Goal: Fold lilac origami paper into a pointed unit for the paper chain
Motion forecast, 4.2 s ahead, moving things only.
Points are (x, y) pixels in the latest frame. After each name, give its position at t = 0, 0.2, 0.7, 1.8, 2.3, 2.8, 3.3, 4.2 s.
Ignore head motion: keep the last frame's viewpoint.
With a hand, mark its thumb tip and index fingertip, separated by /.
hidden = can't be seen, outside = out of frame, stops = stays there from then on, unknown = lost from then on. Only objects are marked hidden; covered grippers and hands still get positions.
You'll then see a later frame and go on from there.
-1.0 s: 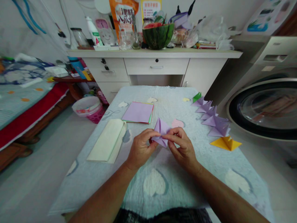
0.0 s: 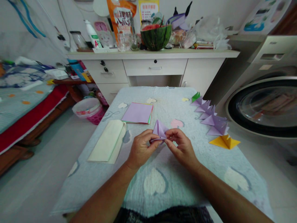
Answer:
folded lilac origami paper: (159, 132) (159, 133) (160, 137) (162, 143) (159, 133) (159, 133) (159, 132) (160, 131)
left hand: (161, 140)/(160, 141) (161, 141)/(159, 139) (163, 141)/(161, 141) (167, 146)/(161, 151) (161, 139)/(160, 138) (160, 138)/(157, 133) (157, 138)/(151, 128) (158, 138)/(155, 131)
right hand: (166, 140)/(165, 136) (164, 140)/(163, 136) (164, 140)/(165, 140) (166, 139)/(166, 145) (175, 132)/(172, 128) (170, 136)/(170, 135) (171, 135)/(169, 134) (172, 134)/(170, 133)

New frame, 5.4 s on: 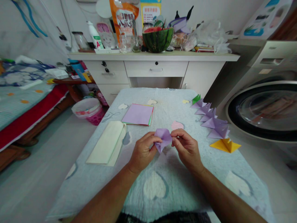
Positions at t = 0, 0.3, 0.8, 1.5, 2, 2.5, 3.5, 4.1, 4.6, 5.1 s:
folded lilac origami paper: (163, 139) (162, 138) (159, 138) (159, 139) (160, 139) (160, 136) (163, 141) (163, 141) (165, 146) (165, 148)
left hand: (156, 143)/(163, 143) (157, 143)/(163, 143) (156, 144)/(161, 139) (157, 144)/(161, 139) (158, 144)/(161, 143) (160, 144)/(162, 143) (159, 147)/(165, 147) (164, 147)/(160, 130) (166, 150)/(165, 149) (168, 150)/(165, 152)
right hand: (172, 138)/(170, 137) (172, 141)/(165, 138) (171, 143)/(162, 137) (170, 146)/(161, 138) (168, 144)/(165, 139) (168, 144)/(165, 140) (173, 138)/(169, 137) (167, 139)/(168, 142) (168, 141)/(171, 144) (166, 142)/(169, 143)

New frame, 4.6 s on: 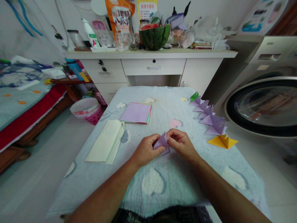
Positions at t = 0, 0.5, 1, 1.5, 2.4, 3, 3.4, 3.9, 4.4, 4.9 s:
folded lilac origami paper: (162, 143) (162, 145) (164, 143) (164, 143) (164, 135) (162, 133) (162, 133) (164, 133) (164, 137) (164, 138)
left hand: (164, 147)/(163, 146) (166, 147)/(163, 150) (166, 145)/(163, 149) (166, 145)/(162, 150) (158, 135)/(158, 140) (157, 133)/(156, 129) (157, 134)/(157, 129) (157, 137)/(159, 130) (157, 137)/(158, 130) (158, 139)/(161, 137)
right hand: (166, 138)/(168, 141) (163, 139)/(166, 140) (163, 139)/(167, 142) (167, 131)/(165, 137) (162, 139)/(161, 141) (163, 142)/(161, 143) (163, 142)/(160, 140) (162, 139)/(161, 135) (163, 142)/(163, 140) (163, 142)/(162, 141)

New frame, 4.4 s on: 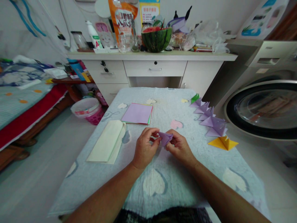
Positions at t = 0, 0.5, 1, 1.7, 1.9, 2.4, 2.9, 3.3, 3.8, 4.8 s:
folded lilac origami paper: (165, 138) (165, 139) (164, 138) (163, 137) (162, 136) (165, 139) (163, 140) (163, 139) (164, 142) (164, 146)
left hand: (159, 138)/(160, 131) (159, 140)/(162, 138) (170, 151)/(163, 137) (160, 143)/(161, 134) (160, 143)/(158, 133) (165, 147)/(163, 142) (163, 146)/(161, 142) (160, 145)/(162, 142) (159, 146)/(163, 145) (160, 148)/(163, 145)

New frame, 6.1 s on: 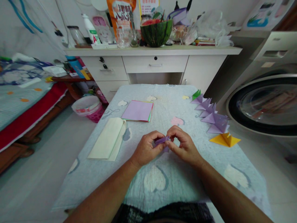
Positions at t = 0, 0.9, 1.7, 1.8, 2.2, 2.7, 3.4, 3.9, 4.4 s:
left hand: (166, 143)/(165, 142) (162, 139)/(158, 135) (163, 139)/(163, 138) (163, 140)/(163, 139) (162, 140)/(162, 139) (162, 141)/(163, 142) (164, 142)/(166, 139) (164, 143)/(166, 143) (162, 140)/(161, 142)
right hand: (166, 142)/(167, 141) (161, 145)/(163, 139) (163, 142)/(162, 143) (163, 142)/(161, 143) (163, 142)/(160, 143) (163, 143)/(160, 144) (163, 143)/(159, 143) (162, 143)/(159, 144) (160, 144)/(161, 148)

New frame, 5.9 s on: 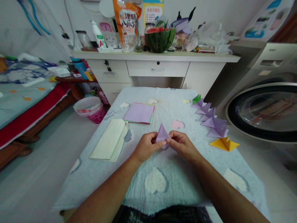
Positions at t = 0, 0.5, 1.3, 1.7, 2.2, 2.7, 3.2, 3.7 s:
folded lilac origami paper: (162, 135) (167, 140) (167, 141) (167, 142) (166, 137) (164, 134) (160, 138) (163, 141)
left hand: (166, 141)/(164, 141) (168, 146)/(163, 150) (168, 147)/(163, 150) (167, 147)/(165, 150) (167, 144)/(164, 147) (161, 134)/(159, 134) (156, 130)/(153, 129) (159, 133)/(161, 131)
right hand: (167, 140)/(170, 143) (164, 141)/(163, 142) (164, 142)/(166, 142) (168, 135)/(171, 138) (167, 138)/(166, 137) (177, 130)/(173, 127) (166, 142)/(165, 135) (167, 140)/(164, 136)

